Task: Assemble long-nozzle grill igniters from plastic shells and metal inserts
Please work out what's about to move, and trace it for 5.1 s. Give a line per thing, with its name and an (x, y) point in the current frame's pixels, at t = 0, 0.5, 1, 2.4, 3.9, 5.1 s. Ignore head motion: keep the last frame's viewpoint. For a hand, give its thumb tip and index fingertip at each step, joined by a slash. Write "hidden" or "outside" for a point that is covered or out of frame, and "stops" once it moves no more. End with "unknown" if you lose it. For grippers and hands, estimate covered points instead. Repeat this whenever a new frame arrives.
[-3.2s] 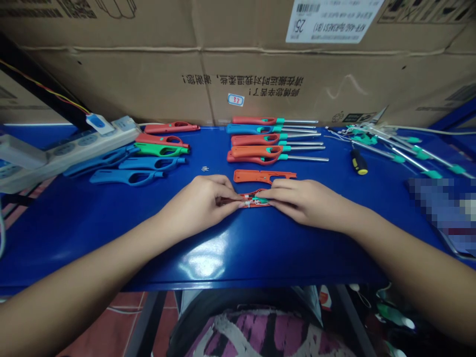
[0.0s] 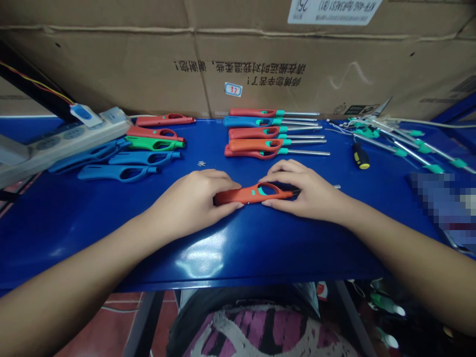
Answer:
orange long-nozzle igniter body: (254, 195) (254, 194) (254, 192) (254, 193) (259, 186) (256, 183)
left hand: (240, 204)/(241, 194) (240, 203)/(241, 192) (239, 202)/(239, 193) (241, 201)/(240, 192) (247, 176)/(241, 189) (241, 195)/(241, 189)
right hand: (266, 203)/(259, 186) (266, 200)/(258, 185) (266, 200)/(257, 181) (265, 200)/(258, 183) (267, 201)/(263, 177) (277, 193)/(273, 172)

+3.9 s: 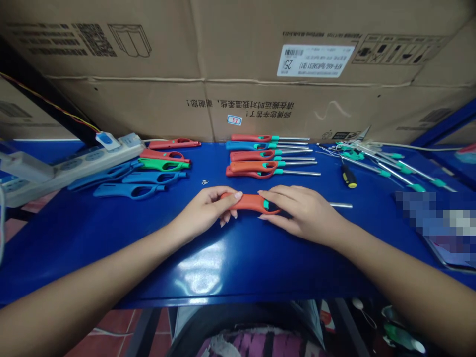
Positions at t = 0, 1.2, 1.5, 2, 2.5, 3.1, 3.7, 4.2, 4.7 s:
orange long-nozzle igniter body: (257, 203) (254, 200) (251, 195) (252, 208) (255, 203) (257, 197) (258, 203) (258, 204) (265, 210)
black and yellow screwdriver: (347, 175) (347, 175) (347, 175) (347, 175) (347, 175) (347, 175) (347, 175) (333, 163) (304, 141)
left hand: (246, 194)/(241, 206) (241, 212)/(241, 206) (236, 206)/(238, 198) (242, 217)/(242, 212) (247, 214)/(248, 202) (242, 204)/(249, 193) (240, 212)/(248, 197) (239, 210)/(247, 195) (246, 219)/(254, 207)
right hand: (264, 218)/(260, 195) (273, 209)/(270, 191) (278, 197)/(277, 194) (272, 211)/(269, 209) (273, 206)/(273, 205) (279, 200)/(275, 197) (291, 184)/(290, 172) unknown

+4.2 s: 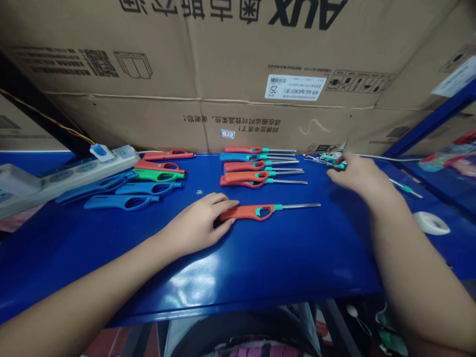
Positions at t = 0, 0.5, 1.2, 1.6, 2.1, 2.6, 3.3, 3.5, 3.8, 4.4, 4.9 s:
orange long-nozzle igniter body: (251, 212) (258, 218) (257, 222) (257, 222) (261, 221) (261, 219) (261, 219) (261, 219) (261, 219) (260, 220) (257, 218)
black and yellow screwdriver: (312, 171) (288, 155) (212, 174) (215, 172) (248, 154) (276, 171) (276, 175) (277, 175) (278, 176) (273, 188) (252, 192)
small metal screw: hidden hidden hidden (192, 193) (203, 188) (238, 207) (237, 213) (238, 215) (239, 216) (242, 226) (243, 230)
left hand: (233, 219)/(240, 204) (240, 227)/(247, 215) (241, 232)/(250, 222) (241, 232)/(250, 222) (244, 233)/(254, 216) (244, 217)/(244, 206) (240, 216)/(242, 215) (240, 218)/(243, 217) (241, 219)/(244, 219) (246, 231)/(247, 232) (247, 236)/(244, 236)

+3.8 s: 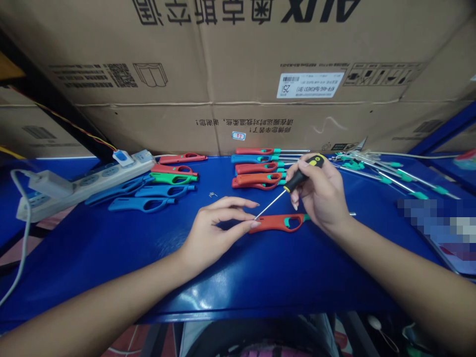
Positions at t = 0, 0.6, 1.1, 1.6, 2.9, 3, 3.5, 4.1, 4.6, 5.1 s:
black and yellow screwdriver: (296, 178) (294, 192) (274, 197) (277, 196) (301, 182) (301, 182) (294, 185) (284, 195) (275, 202) (273, 197)
small metal screw: (254, 219) (259, 231) (260, 234) (261, 238) (257, 222) (257, 222) (258, 224) (258, 233) stops
left hand: (256, 223)/(259, 223) (261, 234)/(262, 235) (261, 239)/(258, 239) (265, 244)/(263, 221) (258, 224)/(257, 224) (258, 225)/(257, 224) (259, 228)/(260, 225) (257, 243)/(265, 224) (257, 243)/(261, 228) (258, 241)/(261, 230)
right hand: (297, 162)/(304, 164) (280, 199)/(297, 170) (263, 221)/(269, 173) (268, 211)/(275, 168) (284, 194)/(312, 153) (285, 194)/(312, 153) (276, 201)/(299, 158) (270, 211)/(284, 170) (266, 222)/(274, 176) (264, 219)/(269, 169)

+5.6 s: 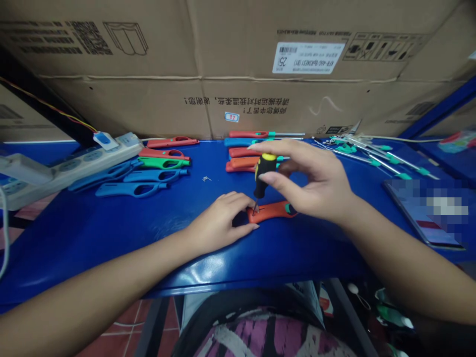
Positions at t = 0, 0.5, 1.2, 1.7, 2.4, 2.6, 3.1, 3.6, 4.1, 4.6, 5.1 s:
black and yellow screwdriver: (263, 177) (272, 174) (270, 173) (283, 178) (276, 179) (283, 178) (267, 172) (277, 184) (271, 183) (272, 189) (269, 192)
left hand: (258, 226)/(256, 214) (258, 226)/(260, 212) (258, 224)/(265, 211) (259, 226)/(267, 211) (259, 226)/(265, 212) (259, 226)/(264, 212) (260, 226)/(265, 213) (260, 225)/(264, 212) (260, 226)/(265, 212) (260, 226)/(263, 215) (261, 226)/(263, 218)
right hand: (267, 175)/(253, 152) (268, 181)/(255, 148) (273, 181)/(251, 151) (263, 187)/(253, 156) (275, 179)/(255, 159) (269, 178)/(260, 154) (275, 172)/(254, 149) (269, 185)/(253, 166) (277, 184)/(252, 169) (276, 187)/(254, 175) (273, 192)/(252, 182)

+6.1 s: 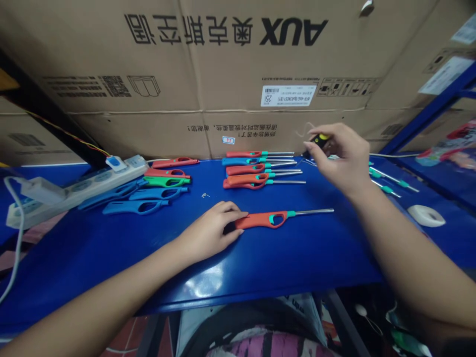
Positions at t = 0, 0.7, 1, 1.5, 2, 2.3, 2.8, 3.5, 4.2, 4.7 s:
orange long-nozzle igniter body: (263, 220) (256, 207) (250, 195) stops
black and yellow screwdriver: (318, 143) (331, 169) (336, 181) stops
left hand: (242, 229)/(251, 216) (239, 215)/(242, 205) (235, 202)/(235, 194) (232, 199)/(232, 186) (234, 203)/(232, 185) (233, 203)/(232, 186) (233, 203)/(231, 188) (233, 205)/(233, 189) (206, 183)/(202, 181) (147, 183)/(128, 183)
right hand: (306, 147)/(307, 137) (302, 182)/(300, 179) (289, 191)/(291, 193) (287, 185)/(288, 183) (275, 190)/(266, 175) (274, 190)/(264, 177) (272, 192)/(264, 172) (268, 183)/(267, 168) (273, 181)/(270, 162) (276, 181)/(271, 170)

